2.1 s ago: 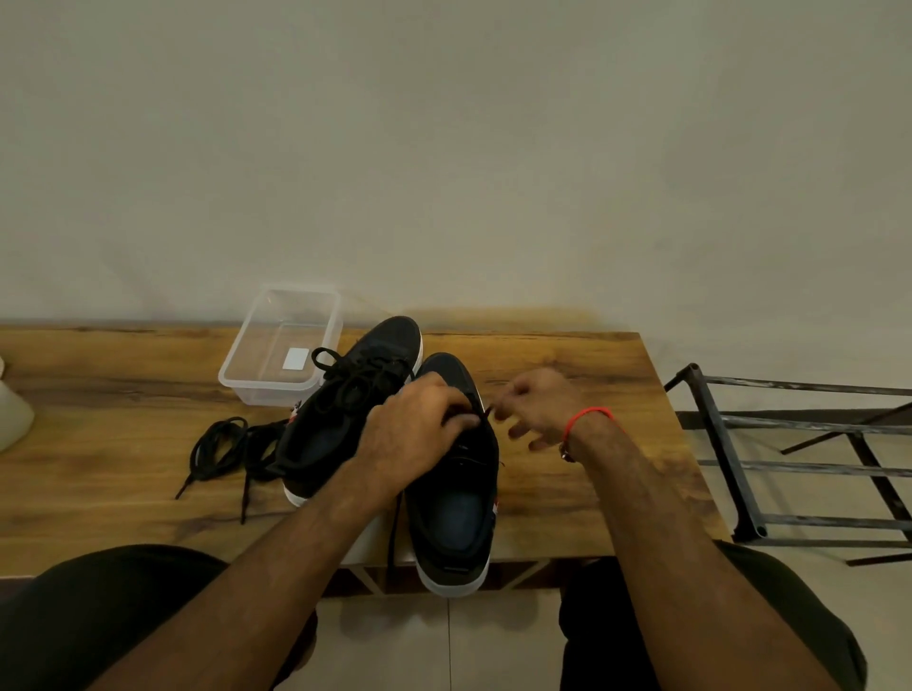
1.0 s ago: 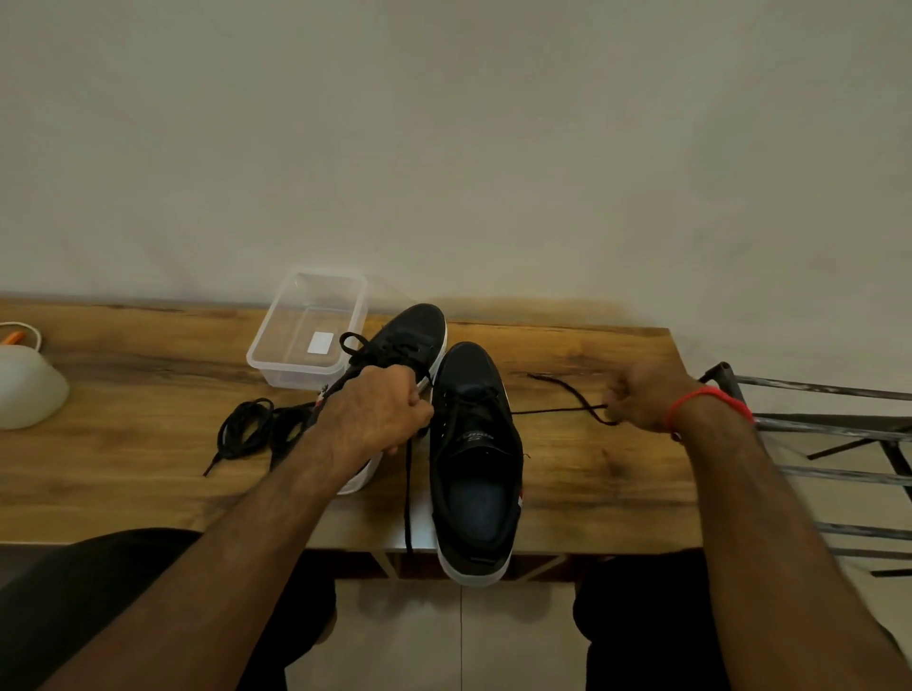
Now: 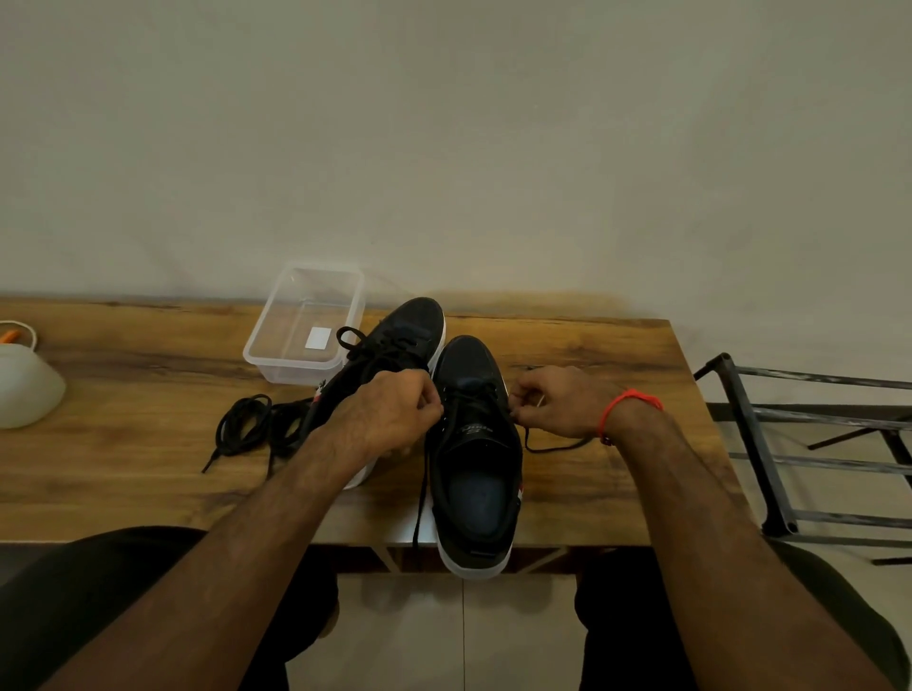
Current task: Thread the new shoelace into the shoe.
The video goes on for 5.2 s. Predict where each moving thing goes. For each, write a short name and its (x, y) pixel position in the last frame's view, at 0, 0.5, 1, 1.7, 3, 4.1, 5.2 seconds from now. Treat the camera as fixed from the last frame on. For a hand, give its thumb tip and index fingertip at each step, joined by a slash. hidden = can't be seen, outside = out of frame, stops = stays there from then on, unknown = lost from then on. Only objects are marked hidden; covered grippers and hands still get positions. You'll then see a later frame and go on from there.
black shoelace: (475, 400) (474, 400) (474, 397) (474, 398) (460, 291) (599, 240) (596, 236)
left hand: (439, 401)/(437, 403) (440, 398)/(438, 402) (434, 388)/(431, 396) (434, 373)/(429, 384) outside outside outside
right hand: (509, 410)/(511, 414) (514, 407)/(515, 409) (518, 394)/(518, 399) (517, 394)/(518, 396) outside outside outside

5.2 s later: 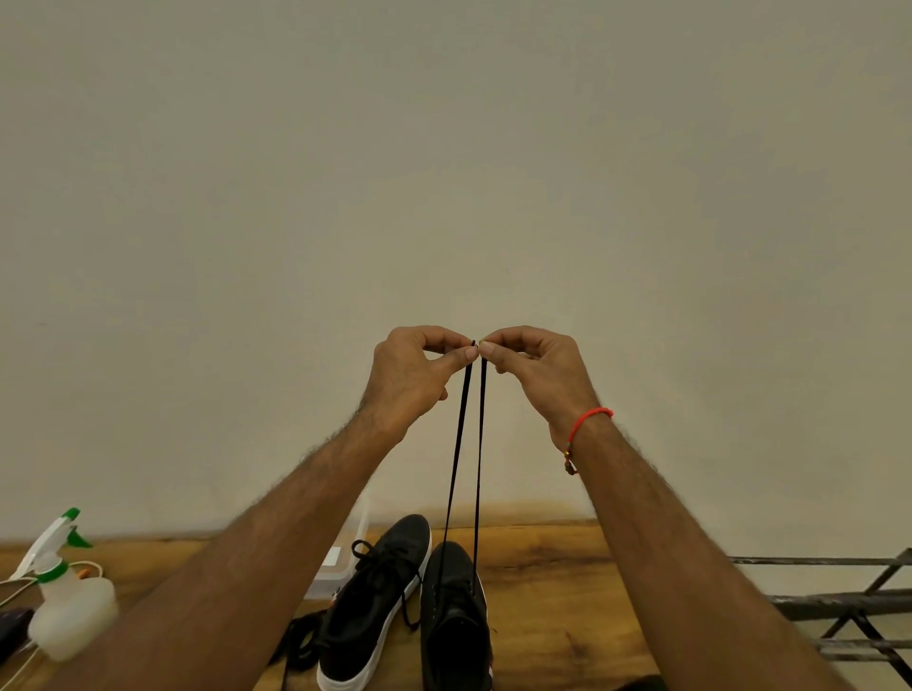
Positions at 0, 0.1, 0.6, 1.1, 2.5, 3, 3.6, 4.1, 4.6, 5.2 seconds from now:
black shoelace: (479, 477) (479, 477) (486, 518) (450, 593) (423, 612) (424, 610) (407, 605) (410, 601) (418, 613) (419, 609)
left hand: (475, 344)/(471, 339) (474, 343)/(470, 340) (432, 368)/(434, 366) (404, 568)/(417, 571) (420, 597)/(427, 602) (422, 600)/(424, 601) (389, 550)/(406, 542) (412, 532)/(424, 540) (386, 612)/(403, 619) (408, 587)/(408, 584)
right hand: (483, 344)/(483, 345) (483, 345)/(483, 345) (499, 366)/(494, 368) (484, 514)/(479, 506) (431, 606)/(433, 606) (430, 600)/(434, 599) (416, 566)/(410, 574) (426, 559)/(417, 547) (452, 543)/(437, 543) (452, 543)/(439, 545)

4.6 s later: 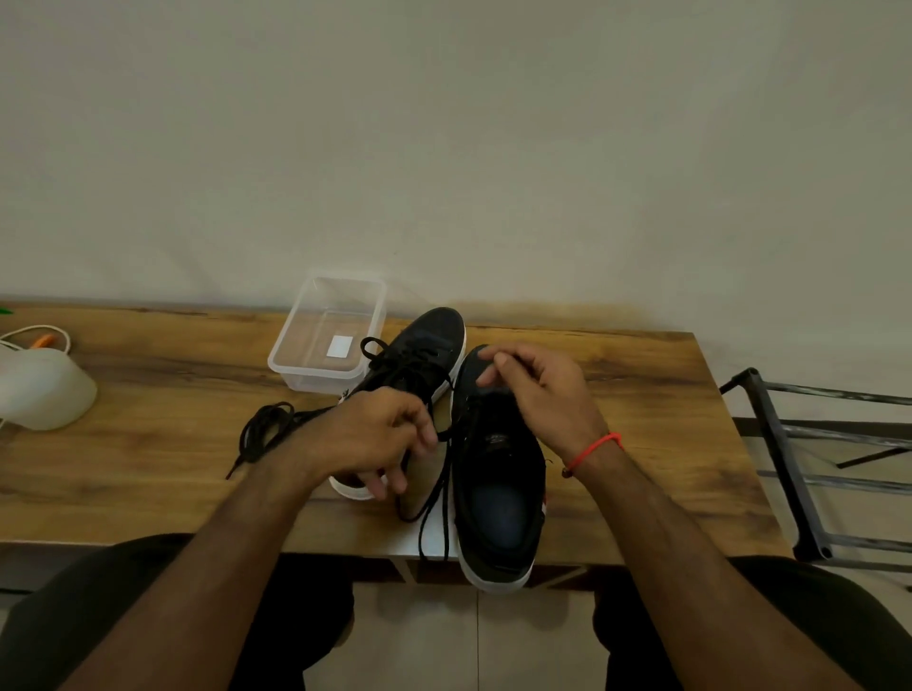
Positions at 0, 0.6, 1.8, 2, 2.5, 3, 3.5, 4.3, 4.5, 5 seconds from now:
black shoelace: (450, 436) (451, 430) (526, 429) (525, 428) (525, 427) (525, 428) (497, 423) stops
left hand: (408, 429)/(430, 439) (437, 402)/(437, 397) (520, 420)/(515, 419) (521, 419)/(514, 415) (515, 419)/(511, 420) (521, 422)/(519, 415) (433, 395)/(437, 410) (453, 431)/(455, 425) (452, 424)/(449, 428) (466, 424)/(463, 424)
right hand: (502, 356)/(481, 354) (503, 356)/(483, 357) (535, 419)/(530, 436) (531, 414)/(528, 433) (535, 420)/(528, 431) (534, 425)/(533, 427) (603, 358)/(597, 351) (534, 438)/(532, 435) (542, 436)/(542, 437) (531, 429)/(529, 427)

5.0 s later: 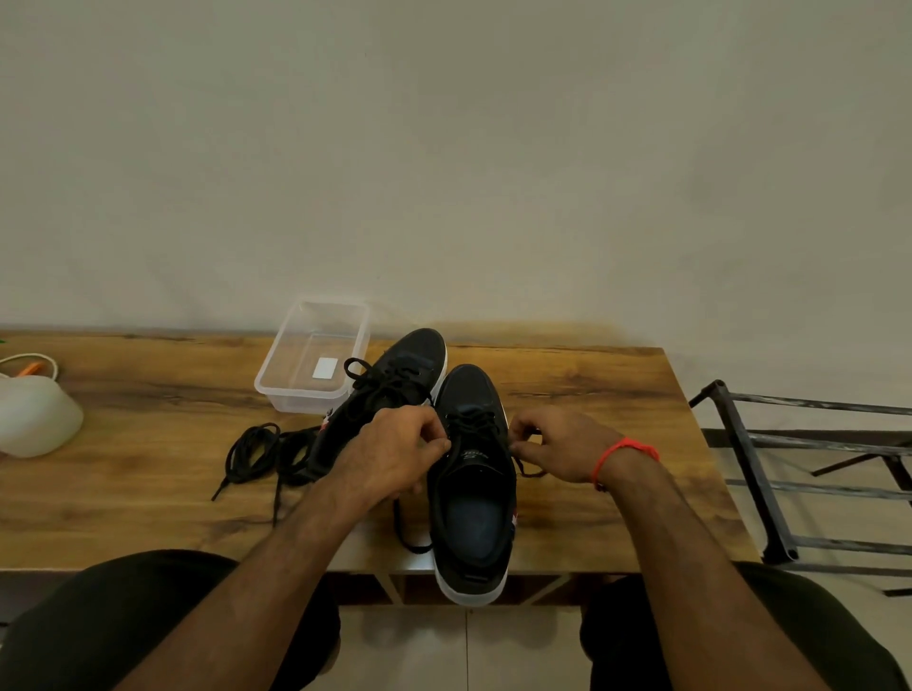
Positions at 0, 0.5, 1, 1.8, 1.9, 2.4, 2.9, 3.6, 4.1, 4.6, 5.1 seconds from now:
black shoelace: (475, 433) (474, 433) (473, 433) (460, 405) (458, 401) (479, 363) (497, 355) (537, 409) (479, 437) (465, 433) (445, 445)
left hand: (447, 439)/(444, 439) (431, 422)/(425, 430) (434, 394)/(434, 399) (474, 176)/(504, 179) (481, 150)/(503, 153) (524, 77)/(484, 13) (550, 58)/(524, 9) (454, 163)/(463, 152) (428, 421)/(435, 412) (456, 438)/(441, 457) (436, 440)/(442, 457)
right hand: (508, 442)/(507, 441) (529, 452)/(539, 452) (532, 392)/(514, 397) (601, 128)/(582, 117) (586, 118)/(569, 104) (577, 89)/(614, 37) (581, 69)/(619, 38) (629, 162)/(626, 142) (527, 381)/(517, 374) (478, 434)/(468, 430) (450, 447)/(450, 445)

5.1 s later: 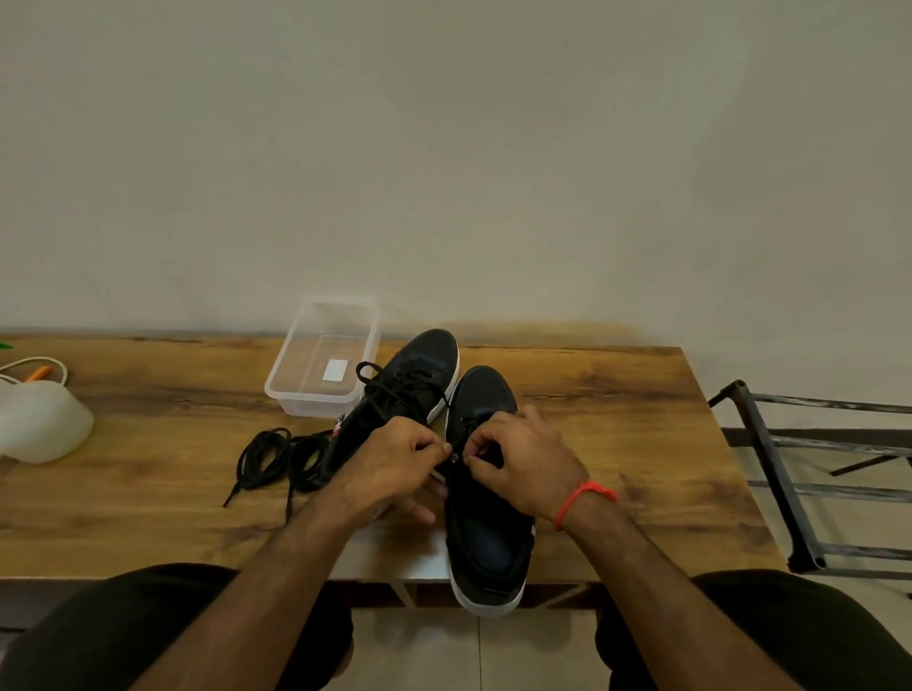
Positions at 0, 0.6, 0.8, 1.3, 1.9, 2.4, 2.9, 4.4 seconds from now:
black shoelace: (459, 452) (453, 447) (442, 439) (479, 443) (475, 447) (469, 452) (474, 452) (490, 445)
left hand: (449, 447)/(455, 464) (441, 436)/(439, 442) (352, 355)/(367, 367) (460, 461)/(454, 467) (421, 461)/(403, 492) (408, 409)/(407, 388) (422, 375)/(426, 374) (487, 427)/(489, 427)
right hand: (464, 454)/(464, 452) (460, 453)/(467, 444) (472, 431)/(468, 431) (511, 402)/(496, 406) (517, 398)/(504, 399) (492, 438)/(514, 445) (501, 460)/(520, 458) (501, 431)/(519, 436)

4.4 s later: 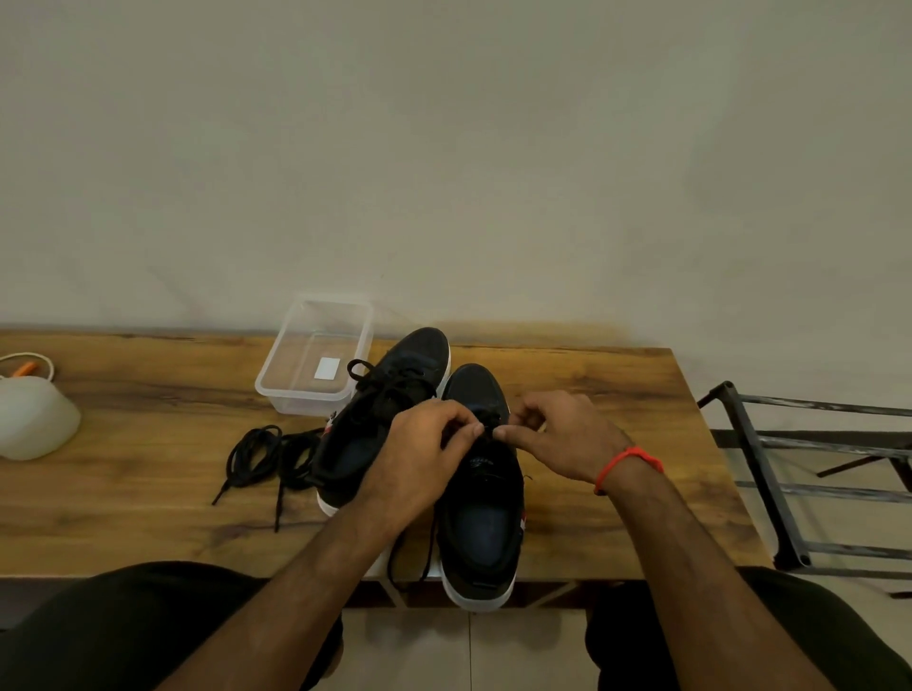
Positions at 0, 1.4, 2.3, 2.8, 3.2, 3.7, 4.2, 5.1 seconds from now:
black shoelace: (482, 442) (515, 454) (480, 445) (480, 445) (478, 444) (477, 443) (478, 441) (471, 428)
left hand: (479, 424)/(480, 425) (514, 451)/(506, 444) (445, 466)/(449, 467) (436, 439)/(428, 444) (453, 456)/(453, 455) (436, 448)/(432, 450) (438, 439)/(433, 443) (446, 333)/(495, 285)
right hand: (493, 428)/(511, 433) (519, 448)/(515, 457) (518, 457)/(520, 461) (553, 472)/(549, 465) (514, 456)/(514, 459) (528, 463)/(528, 465) (529, 451)/(528, 452) (559, 316)/(543, 291)

